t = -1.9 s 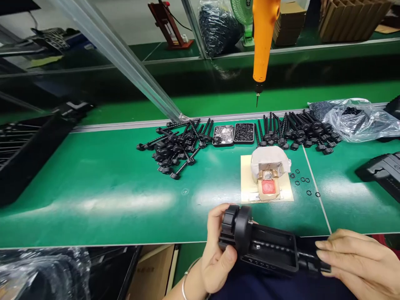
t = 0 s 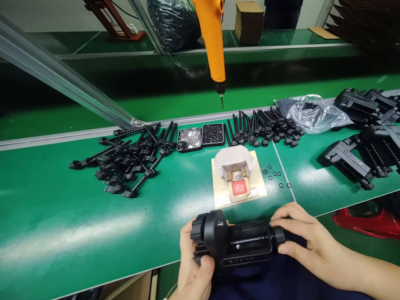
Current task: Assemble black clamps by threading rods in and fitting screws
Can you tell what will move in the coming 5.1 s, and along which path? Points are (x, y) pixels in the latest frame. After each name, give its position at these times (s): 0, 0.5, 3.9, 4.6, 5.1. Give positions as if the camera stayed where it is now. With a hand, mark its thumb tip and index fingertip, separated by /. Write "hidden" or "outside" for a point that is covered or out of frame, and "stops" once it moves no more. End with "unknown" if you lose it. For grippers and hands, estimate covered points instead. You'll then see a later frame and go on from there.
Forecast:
black plastic clamp body: (234, 242) (233, 238) (254, 189) (256, 187) (249, 186)
left hand: (204, 249)/(204, 218) (203, 252)/(201, 219) (250, 208)/(231, 163) (246, 199)/(245, 175) (254, 196)/(246, 171)
right hand: (279, 246)/(269, 233) (278, 242)/(270, 233) (279, 159)/(270, 144) (191, 144)/(195, 141) (176, 140)/(194, 142)

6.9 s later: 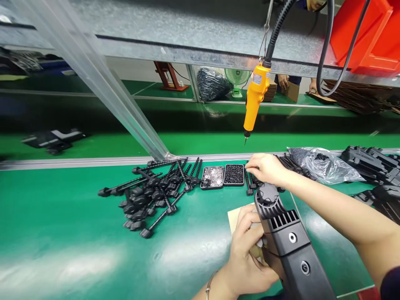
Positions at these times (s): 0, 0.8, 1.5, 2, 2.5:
small silver washer: (292, 238) (296, 239) (294, 235) (289, 234) (284, 233)
left hand: (290, 257)/(283, 230) (295, 259)/(288, 226) (297, 265)/(289, 229) unknown
right hand: (249, 168)/(248, 169) (231, 179)/(236, 175) (230, 179)/(233, 177) (228, 177)/(231, 174) (247, 164)/(244, 166)

